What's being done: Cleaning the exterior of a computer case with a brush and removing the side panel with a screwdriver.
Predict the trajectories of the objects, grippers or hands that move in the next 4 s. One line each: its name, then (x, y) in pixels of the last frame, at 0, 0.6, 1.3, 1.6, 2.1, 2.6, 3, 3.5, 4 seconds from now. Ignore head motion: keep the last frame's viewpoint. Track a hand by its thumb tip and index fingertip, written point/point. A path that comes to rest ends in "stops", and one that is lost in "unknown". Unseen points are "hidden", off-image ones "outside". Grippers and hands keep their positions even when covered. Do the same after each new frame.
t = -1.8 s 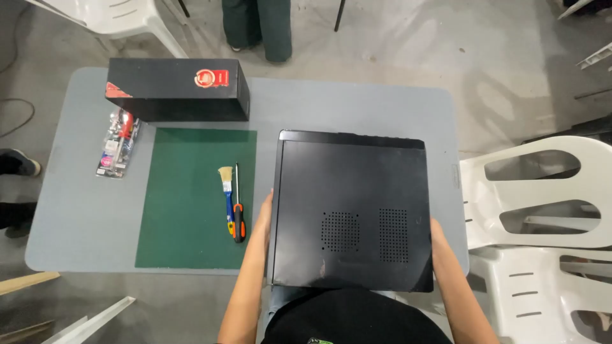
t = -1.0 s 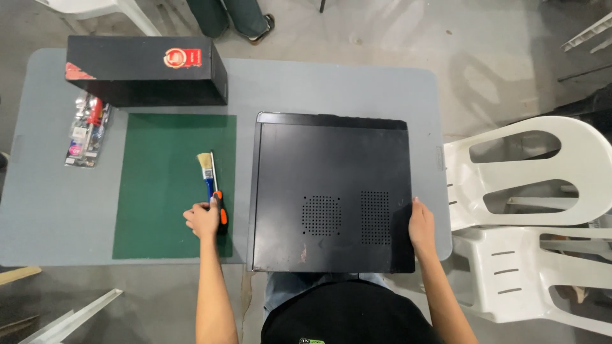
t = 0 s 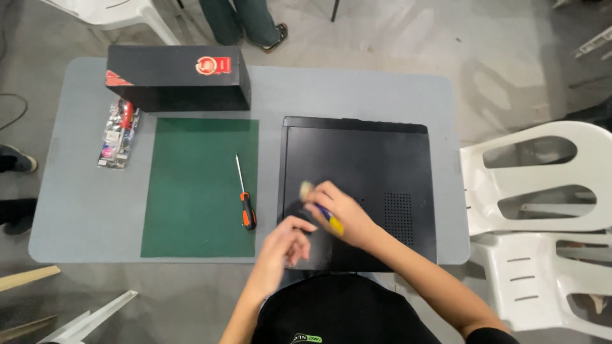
paintbrush with blue and yellow handle: (322, 209) (297, 161) (305, 121) (424, 128) (297, 130) (456, 130) (309, 129) (448, 150) (330, 167)
left hand: (290, 227)/(304, 232) (221, 228)/(232, 227) (255, 211)/(255, 203) (281, 205)/(271, 193) stops
right hand: (307, 210)/(306, 206) (295, 171)/(290, 172) (299, 127)/(299, 130) (412, 128)/(411, 131) (293, 130)/(291, 129) (443, 125)/(442, 127) (304, 127)/(303, 129) (433, 141)/(433, 141) (326, 166)/(326, 162)

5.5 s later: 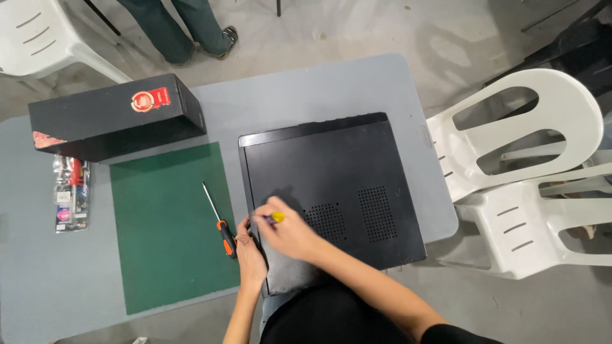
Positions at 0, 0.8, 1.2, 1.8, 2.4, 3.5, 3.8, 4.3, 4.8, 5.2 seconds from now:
paintbrush with blue and yellow handle: (267, 219) (316, 217) (371, 211) (291, 245) (452, 234) (387, 272) (267, 278) (433, 216) (281, 222) (445, 181)
left hand: (238, 236)/(252, 213) (232, 239)/(248, 213) (252, 226)/(247, 216) stops
right hand: (265, 215)/(261, 215) (299, 214)/(304, 224) (360, 204)/(358, 212) (274, 244)/(273, 252) (430, 219)/(427, 224) (373, 264)/(372, 265) (259, 281)/(259, 283) (419, 205)/(415, 210) (271, 217)/(267, 222) (432, 173)/(430, 175)

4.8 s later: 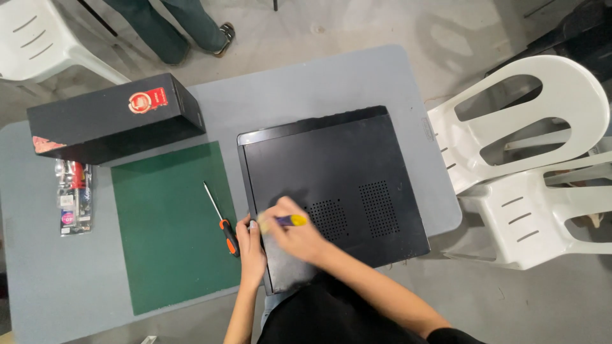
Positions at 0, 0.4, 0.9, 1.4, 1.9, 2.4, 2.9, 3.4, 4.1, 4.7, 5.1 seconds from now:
paintbrush with blue and yellow handle: (281, 222) (446, 175) (267, 203) (429, 165) (310, 180) (354, 164) (251, 144) (286, 260) (291, 280) (422, 183) (270, 234)
right hand: (271, 217)/(268, 222) (433, 168)/(431, 170) (257, 203)/(254, 205) (412, 155)/(411, 161) (302, 175)/(300, 175) (343, 158)/(344, 165) (244, 144)/(246, 150) (276, 260)/(279, 265) (281, 279)/(279, 280) (406, 173)/(403, 176) (262, 234)/(258, 235)

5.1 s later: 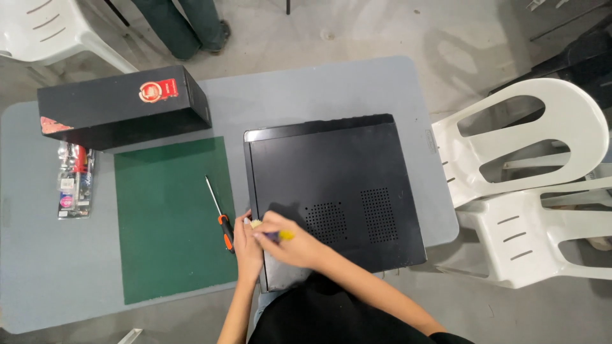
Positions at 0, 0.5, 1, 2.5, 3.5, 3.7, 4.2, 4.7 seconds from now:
paintbrush with blue and yellow handle: (271, 232) (414, 164) (278, 187) (410, 189) (413, 152) (423, 211) (399, 188) (389, 195)
left hand: (245, 221)/(252, 212) (262, 219)/(252, 213) stops
right hand: (263, 232)/(259, 233) (400, 154)/(397, 160) (266, 180)/(270, 189) (394, 189)/(388, 180) (394, 154)/(393, 153) (407, 223)/(403, 222) (391, 188)/(378, 186) (376, 198)/(368, 199)

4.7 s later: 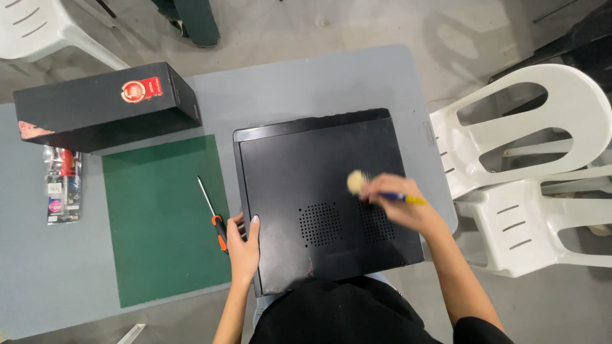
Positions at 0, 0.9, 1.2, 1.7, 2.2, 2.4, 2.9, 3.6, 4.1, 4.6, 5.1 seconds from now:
paintbrush with blue and yellow handle: (385, 193) (349, 154) (359, 260) (330, 148) (340, 180) (328, 156) (308, 175) (282, 202) (300, 282) (337, 195) (366, 178)
right hand: (372, 196)/(363, 198) (338, 156)/(331, 145) (354, 267)/(344, 267) (316, 149)/(312, 144) (325, 185)/(322, 185) (312, 159)/(306, 153) (298, 181)/(293, 183) (276, 209)/(272, 209) (299, 284)/(286, 285) (322, 203)/(322, 206) (347, 183)/(345, 181)

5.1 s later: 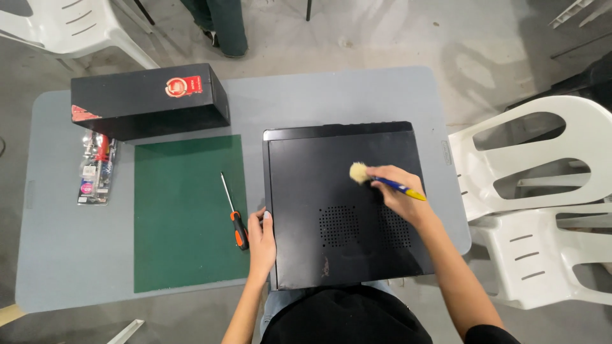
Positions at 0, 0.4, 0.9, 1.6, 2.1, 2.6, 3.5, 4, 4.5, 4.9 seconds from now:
paintbrush with blue and yellow handle: (386, 183) (349, 269) (411, 237) (422, 232) (312, 227) (442, 181) (419, 134) (278, 142) (416, 128) (291, 156)
right hand: (367, 186)/(366, 184) (341, 274)/(334, 275) (392, 235)/(392, 236) (410, 227)/(407, 229) (304, 229)/(302, 228) (429, 174)/(427, 175) (407, 129)/(406, 133) (272, 139)/(272, 146) (412, 127)/(413, 128) (283, 153)/(282, 159)

